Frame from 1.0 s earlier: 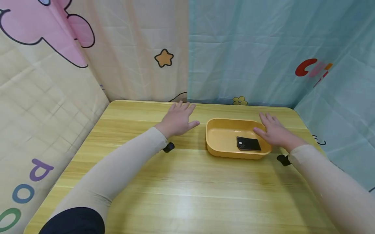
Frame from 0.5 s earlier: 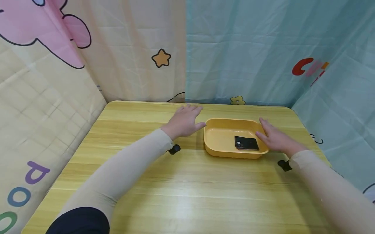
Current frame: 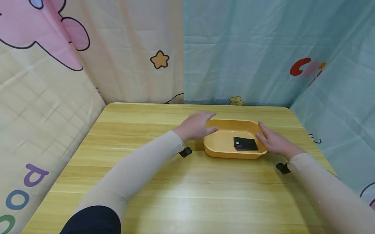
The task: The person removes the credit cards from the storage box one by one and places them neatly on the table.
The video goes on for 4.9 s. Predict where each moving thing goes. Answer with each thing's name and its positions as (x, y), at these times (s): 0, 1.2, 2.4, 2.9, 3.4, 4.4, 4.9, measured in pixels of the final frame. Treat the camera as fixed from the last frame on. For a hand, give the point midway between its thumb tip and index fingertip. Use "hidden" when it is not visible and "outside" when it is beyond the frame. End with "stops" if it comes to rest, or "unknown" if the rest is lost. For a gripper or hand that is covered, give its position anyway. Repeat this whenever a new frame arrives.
left hand: (216, 121) (239, 128) (239, 143) (239, 143) (237, 141) (239, 135) (239, 135)

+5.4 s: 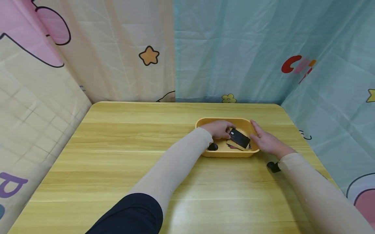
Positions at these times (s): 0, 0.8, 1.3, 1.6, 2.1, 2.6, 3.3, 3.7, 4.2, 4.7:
black credit card with chip: (240, 138) (237, 134) (236, 135) (237, 134) (234, 129) (228, 123) (200, 114) (185, 115) (178, 121) (179, 126)
left hand: (233, 133) (231, 128) (230, 129) (231, 128) (227, 124) (220, 119) (192, 111) (176, 112) (169, 120) (171, 124)

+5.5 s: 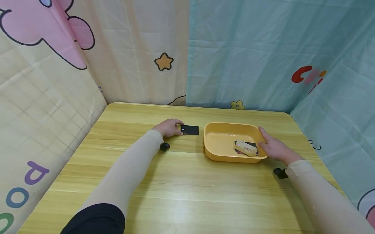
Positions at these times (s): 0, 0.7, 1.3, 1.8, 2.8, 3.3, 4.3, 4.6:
left hand: (182, 130) (183, 130) (182, 130) (182, 130) (182, 130) (182, 129) (223, 121) (235, 128)

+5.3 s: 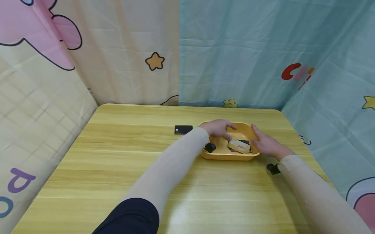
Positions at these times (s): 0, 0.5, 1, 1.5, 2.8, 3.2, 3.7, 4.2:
left hand: (234, 135) (230, 144) (231, 144) (231, 143) (232, 141) stops

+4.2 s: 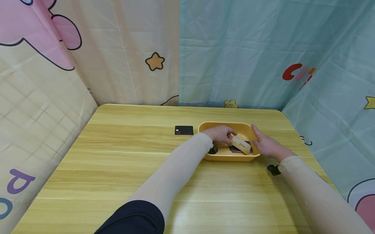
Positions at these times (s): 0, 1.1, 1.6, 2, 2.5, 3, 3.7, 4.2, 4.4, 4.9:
gold credit card: (241, 144) (238, 136) (232, 126) (224, 121) (209, 117) (192, 115) (173, 118) (164, 123) (163, 126) (162, 128)
left hand: (235, 140) (232, 131) (225, 122) (216, 118) (201, 114) (184, 114) (165, 118) (156, 122) (154, 124) (154, 127)

